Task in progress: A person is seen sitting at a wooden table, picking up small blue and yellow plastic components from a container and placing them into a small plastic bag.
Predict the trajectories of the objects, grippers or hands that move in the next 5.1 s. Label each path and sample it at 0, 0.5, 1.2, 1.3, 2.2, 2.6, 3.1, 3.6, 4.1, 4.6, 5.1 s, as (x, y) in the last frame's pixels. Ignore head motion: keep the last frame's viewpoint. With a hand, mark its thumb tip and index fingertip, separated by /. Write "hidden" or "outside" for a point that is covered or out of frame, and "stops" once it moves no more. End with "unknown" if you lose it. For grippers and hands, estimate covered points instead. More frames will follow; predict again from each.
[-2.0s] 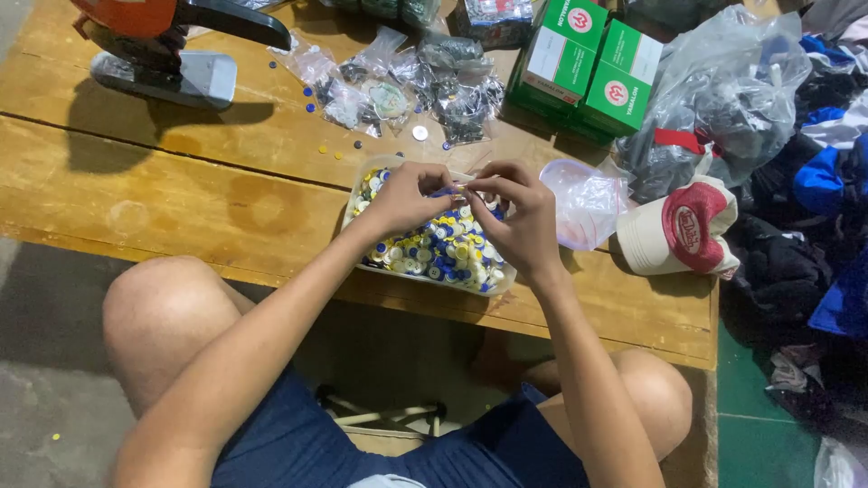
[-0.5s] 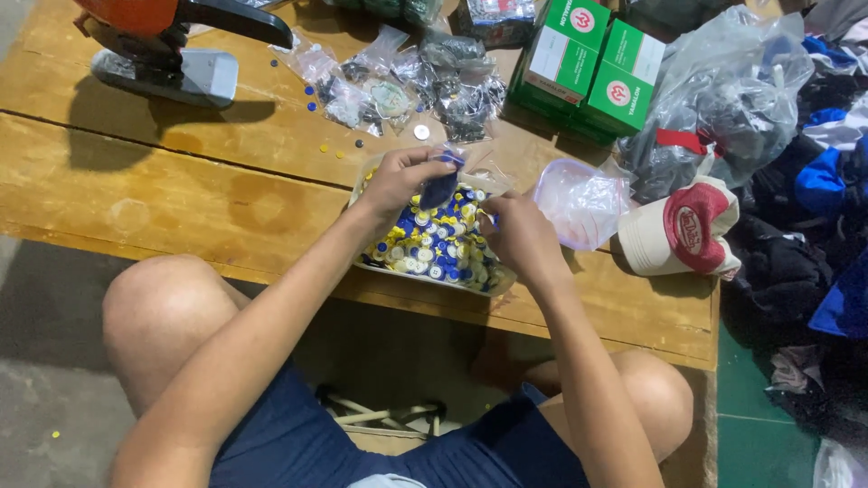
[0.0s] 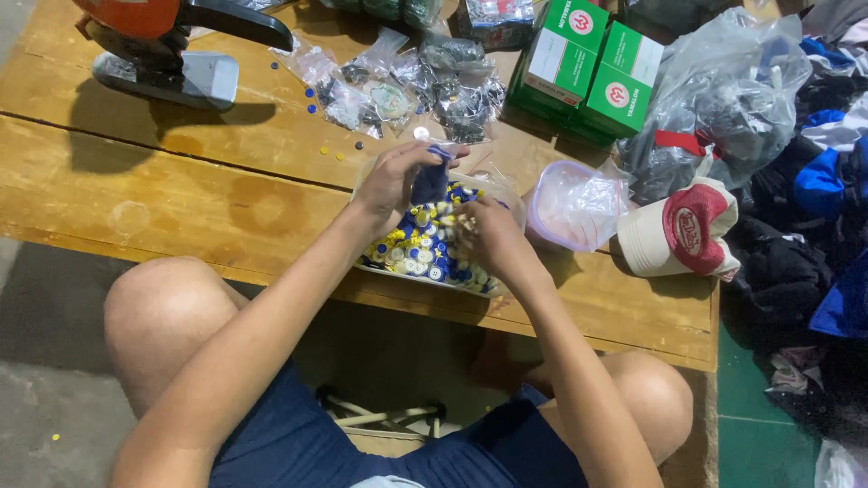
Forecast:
small clear bag of blue buttons: (430, 178) (424, 180) (419, 190) (418, 192) (417, 188) (416, 187) (420, 192) (426, 196) (427, 187) (438, 194) (428, 189)
left hand: (445, 153)/(449, 158) (439, 155)/(441, 163) (435, 171)/(433, 176) (433, 173)/(433, 176) (440, 169)/(439, 176) (436, 164)/(438, 171) (443, 174)/(445, 179) (447, 176)/(448, 185) (443, 174)/(444, 181) (452, 204)/(446, 191) (443, 156)/(454, 170)
right hand: (463, 240)/(461, 210) (454, 229)/(457, 207) (449, 237)/(440, 209) (455, 230)/(446, 214) (475, 216)/(469, 209) (457, 231)/(455, 209) (479, 215)/(460, 191) (466, 204)/(458, 190) (458, 221)/(459, 211) (464, 217)/(464, 212) (475, 213)/(468, 204)

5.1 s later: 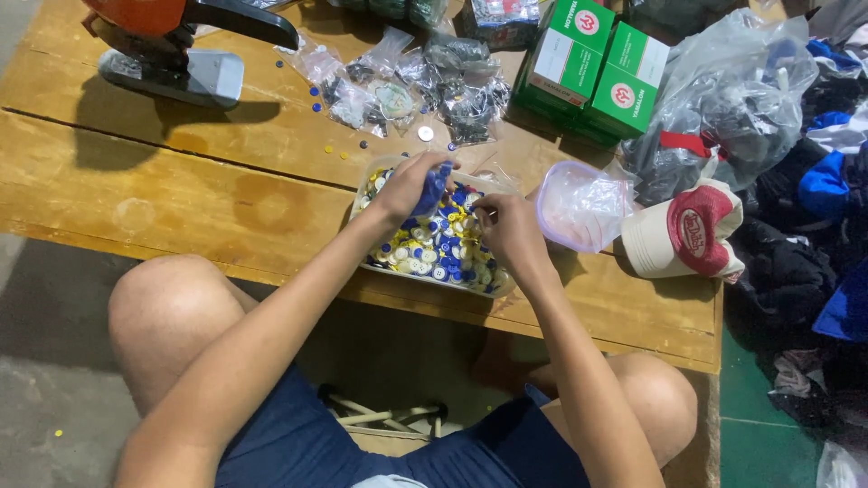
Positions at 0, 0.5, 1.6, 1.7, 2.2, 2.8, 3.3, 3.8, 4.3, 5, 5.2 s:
small clear bag of blue buttons: (433, 188) (428, 170) (444, 197) (445, 196) (424, 170) (434, 196) (435, 199) (438, 189) (440, 181) (441, 193) (443, 184)
left hand: (448, 156)/(458, 170) (457, 167)/(451, 154) (463, 213)/(459, 186) (464, 214)/(462, 186) (446, 159)/(444, 162) (437, 215)/(436, 194) (437, 213)/(443, 199) (457, 205)/(459, 189) (464, 193)/(466, 176) (469, 215)/(469, 183) (474, 205)/(467, 175)
right hand: (479, 214)/(472, 205) (458, 203)/(453, 185) (463, 194)/(463, 180) (462, 196)/(465, 177) (470, 198)/(464, 190) (453, 220)/(446, 203) (450, 217)/(445, 204) (454, 202)/(459, 189) (471, 189)/(481, 169) (456, 198)/(449, 184) (468, 184)/(463, 165)

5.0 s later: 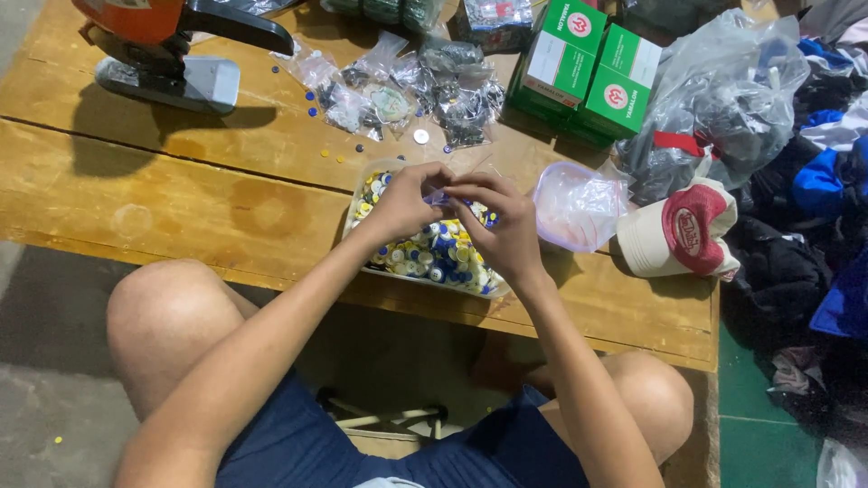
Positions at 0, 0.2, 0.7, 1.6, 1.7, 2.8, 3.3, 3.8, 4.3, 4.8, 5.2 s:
small clear bag of blue buttons: (437, 195) (438, 187) (408, 151) (425, 191) (428, 189) (417, 180) (427, 202) (437, 214) (441, 211) (439, 203) (434, 183)
left hand: (465, 217)/(464, 185) (469, 207)/(462, 177) (439, 153)/(424, 156) (439, 202)/(437, 188) (442, 199)/(441, 186) (430, 191)/(431, 178) (422, 215)/(431, 205) (425, 215)/(438, 206) (428, 211)/(442, 209) (439, 209)/(450, 203) (451, 188)/(457, 178)
right hand: (451, 200)/(444, 186) (463, 186)/(457, 168) (462, 230)/(455, 220) (448, 204)/(444, 194) (452, 199)/(447, 191) (465, 200)/(456, 184) (459, 203)/(457, 187) (447, 222)/(447, 209) (453, 216)/(450, 211) (470, 203)/(470, 196) (470, 193)/(473, 192)

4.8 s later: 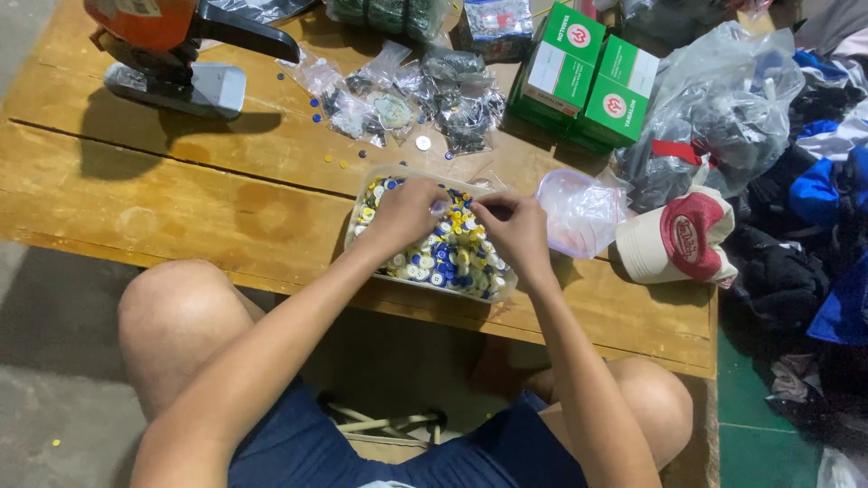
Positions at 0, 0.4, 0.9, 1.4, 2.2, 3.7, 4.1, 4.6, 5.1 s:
small clear bag of blue buttons: (439, 207) (436, 188) (436, 191) (443, 209) (448, 213) (453, 204) (516, 153) (487, 169) (472, 159)
left hand: (439, 213)/(450, 208) (452, 192)/(458, 183) (460, 198)/(462, 191) (458, 226)/(453, 215) (451, 237)/(457, 213) (470, 188)/(471, 180) (426, 136)/(426, 129) (429, 149)/(431, 149) (432, 152)/(433, 152)
right hand: (470, 207)/(471, 201) (471, 198)/(473, 197) (461, 200)/(464, 195) (454, 213)/(453, 200) (456, 222)/(453, 189) (473, 187)/(475, 183) (522, 148)/(527, 140) (502, 153)/(501, 149) (487, 157)/(487, 143)

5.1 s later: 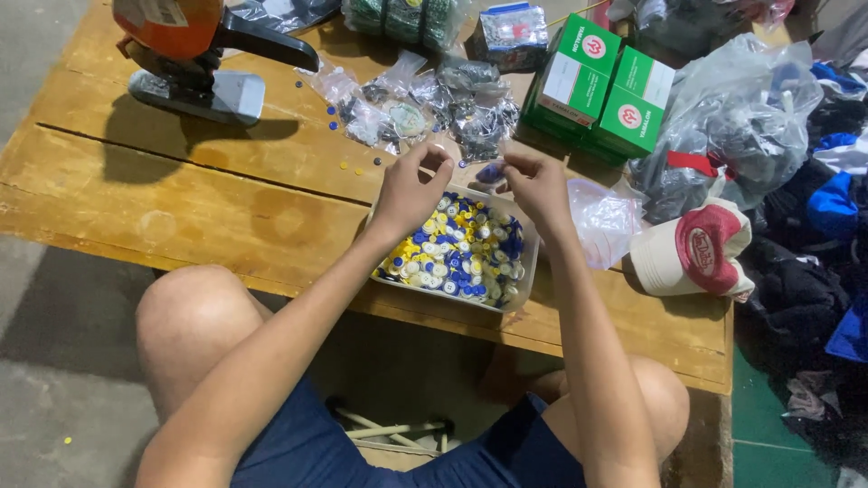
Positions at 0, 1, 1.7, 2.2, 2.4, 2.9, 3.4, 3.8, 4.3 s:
small clear zip bag: hidden (603, 217) (492, 205) (489, 216) (482, 213) (483, 209) (479, 218) (476, 213) (439, 198)
left hand: (451, 163)/(452, 163) (456, 251)/(452, 226) (503, 212)/(499, 203) (491, 189)/(484, 216) (496, 178)/(503, 211) (500, 188)/(504, 188) (504, 202)/(502, 207) (497, 218)/(494, 232) (458, 221)/(445, 186)
right hand: (505, 168)/(505, 154) (596, 224)/(616, 204) (497, 219)/(499, 208) (505, 208)/(516, 195) (495, 208)/(503, 200) (500, 207)/(505, 198) (493, 224)/(491, 216) (489, 223)/(483, 206) (439, 285)/(436, 264)

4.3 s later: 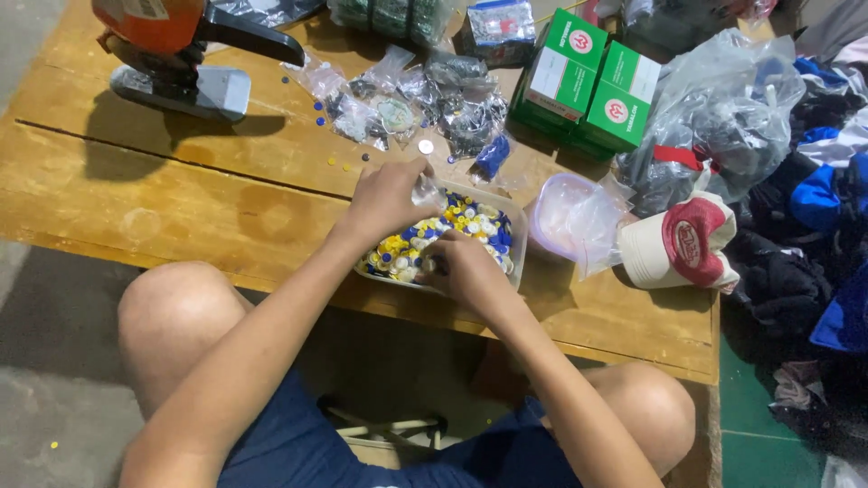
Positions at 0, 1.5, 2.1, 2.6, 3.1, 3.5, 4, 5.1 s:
small clear zip bag: (426, 192) (452, 207) (454, 204) (422, 159) (418, 168) (423, 168) (448, 186) (460, 187)
left hand: (444, 215)/(431, 180) (463, 233)/(464, 194) (476, 222)/(469, 187) (418, 118)/(438, 144) (408, 115)/(439, 143) (429, 126)/(447, 143) (477, 212)/(470, 166) (474, 163)/(488, 172)
right hand: (427, 279)/(424, 258) (472, 212)/(478, 195) (476, 204)/(467, 187) (407, 272)/(394, 257) (414, 276)/(401, 270) (425, 267)/(414, 259) (503, 181)/(509, 176) (498, 190)/(490, 162)

